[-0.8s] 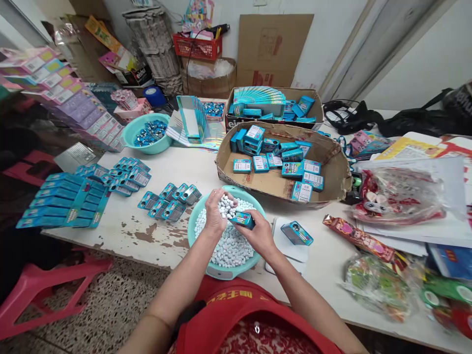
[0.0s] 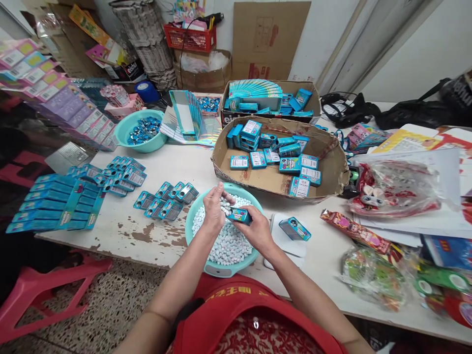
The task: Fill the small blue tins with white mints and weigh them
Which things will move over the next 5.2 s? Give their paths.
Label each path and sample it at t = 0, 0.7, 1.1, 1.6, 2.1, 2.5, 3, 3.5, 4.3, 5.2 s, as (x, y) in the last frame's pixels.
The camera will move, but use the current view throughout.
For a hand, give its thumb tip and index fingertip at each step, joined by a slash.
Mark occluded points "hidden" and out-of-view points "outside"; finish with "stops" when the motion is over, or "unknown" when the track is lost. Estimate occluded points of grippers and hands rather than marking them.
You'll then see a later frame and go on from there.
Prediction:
small blue tin: (238, 215) (239, 215) (249, 215) (258, 216) (240, 224) (241, 217) (240, 219) (239, 219) (238, 217) (317, 239)
left hand: (223, 182)/(225, 194) (231, 187)/(232, 192) (225, 192)/(225, 194) (238, 212)/(234, 214) (222, 194)/(221, 199) (226, 188)/(223, 196) (227, 185)/(227, 197) (221, 186)/(227, 201) (218, 183)/(222, 201) (228, 212)/(228, 216)
right hand: (236, 219)/(238, 210) (236, 219)/(238, 210) (245, 220)/(250, 210) (254, 221)/(261, 212) (237, 228)/(240, 219) (238, 224)/(240, 215) (238, 222)/(240, 213) (237, 222)/(239, 214) (234, 221)/(239, 213) (312, 245)/(322, 237)

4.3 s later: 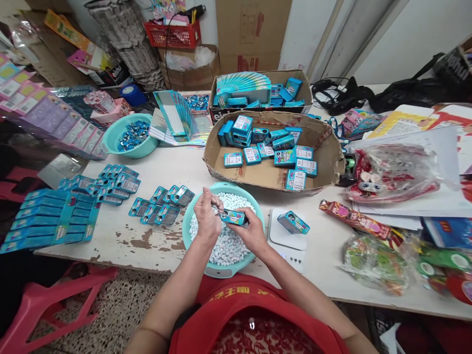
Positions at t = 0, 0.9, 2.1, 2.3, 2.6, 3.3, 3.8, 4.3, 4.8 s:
small blue tin: (294, 223) (294, 223) (331, 263) stops
small blue tin: (233, 217) (315, 233) (290, 219) (290, 235) (262, 229) (261, 227) (289, 224) (300, 226) (301, 225)
left hand: (206, 186)/(213, 203) (224, 212)/(224, 216) (290, 223)/(287, 212) (285, 235)/(280, 223) (238, 203)/(252, 211) (251, 212)/(247, 208) (238, 206)/(235, 203) (233, 211)/(231, 208) (246, 209)/(244, 207)
right hand: (229, 222)/(233, 213) (309, 239)/(319, 230) (331, 262)/(361, 263) (296, 248)/(306, 236) (261, 238)/(266, 229) (258, 233)/(263, 225) (281, 229)/(287, 223) (297, 230)/(313, 222) (363, 261)/(371, 258)

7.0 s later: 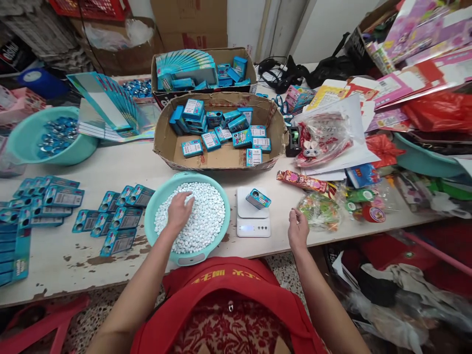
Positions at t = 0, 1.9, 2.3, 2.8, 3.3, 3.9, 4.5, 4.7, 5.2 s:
small blue tin: (254, 157) (244, 140) (251, 194) (275, 230) (286, 224) (236, 207) (195, 212) stops
left hand: (192, 198)/(192, 194) (80, 245)/(60, 241) (184, 207)/(175, 201) (193, 198)/(190, 200) unknown
right hand: (293, 211)/(291, 210) (233, 150)/(248, 126) (261, 181)/(247, 184) (278, 224)/(280, 223) (282, 225)/(291, 222) (226, 213)/(235, 201) (186, 218)/(187, 208) stops

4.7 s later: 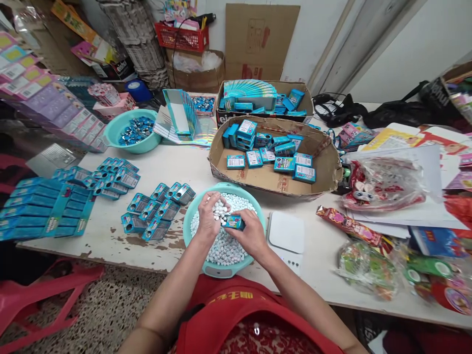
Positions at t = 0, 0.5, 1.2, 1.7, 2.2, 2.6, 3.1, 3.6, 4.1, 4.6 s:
small blue tin: (233, 222) (233, 221) (234, 222) (234, 220) (247, 224) (259, 222) (240, 225) (235, 225) (235, 224) (244, 223)
left hand: (220, 193)/(219, 197) (220, 192)/(220, 195) (223, 192)/(223, 198) (226, 194)/(229, 196) (224, 194)/(227, 195) (234, 212)/(233, 215) (220, 195)/(220, 201) (222, 194)/(221, 201) (226, 193)/(223, 199) (224, 190)/(219, 197)
right hand: (227, 226)/(230, 216) (228, 226)/(231, 216) (229, 223)/(232, 214) (229, 224)/(232, 215) (244, 228)/(250, 216) (253, 226)/(260, 215) (237, 229)/(240, 219) (233, 227)/(235, 218) (233, 227)/(234, 218) (239, 228)/(244, 218)

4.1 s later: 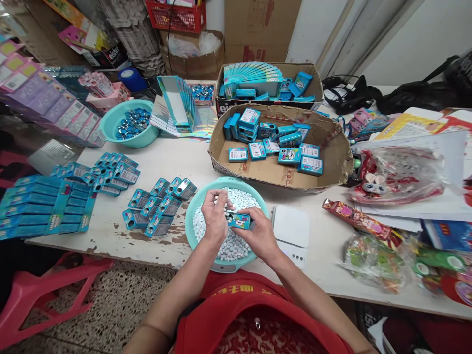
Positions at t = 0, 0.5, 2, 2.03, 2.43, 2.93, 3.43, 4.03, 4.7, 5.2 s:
small blue tin: (238, 221) (248, 219) (297, 220) (297, 220) (297, 220) (304, 223) (183, 210) (172, 218) stops
small blue tin: (289, 155) (289, 155) (289, 155) (290, 154) (300, 153) (369, 253) (320, 238) (289, 220) (265, 222) (244, 222)
left hand: (228, 190)/(225, 196) (226, 186)/(221, 194) (220, 210)/(218, 206) (220, 211)/(218, 207) (228, 208)/(227, 205) (293, 222)/(304, 214) (187, 213)/(179, 201) (196, 213)/(194, 205) unknown
right hand: (236, 224)/(237, 215) (242, 225)/(248, 214) (285, 162)/(292, 146) (284, 164)/(292, 148) (289, 169)/(296, 159) (343, 254)/(344, 242) (307, 235)/(308, 230) (291, 219)/(292, 215) (257, 224)/(262, 215) (236, 224)/(240, 215)

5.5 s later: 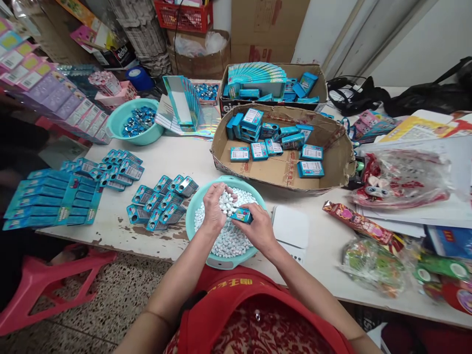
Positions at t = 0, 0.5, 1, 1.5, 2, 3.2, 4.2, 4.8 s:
small blue tin: (239, 215) (241, 213) (242, 214) (252, 218) (255, 217) (240, 217) (235, 213) (305, 222)
left hand: (226, 183)/(226, 189) (225, 179)/(231, 191) (227, 182)/(233, 199) (226, 185)/(229, 191) (233, 199)/(230, 205) (232, 186)/(230, 192) (221, 182)/(218, 189) (240, 164)/(240, 154)
right hand: (234, 219)/(237, 209) (239, 217)/(240, 209) (238, 217)/(241, 209) (246, 223)/(252, 213) (250, 221)/(256, 212) (238, 219)/(240, 211) (228, 217)/(233, 208) (298, 221)/(307, 220)

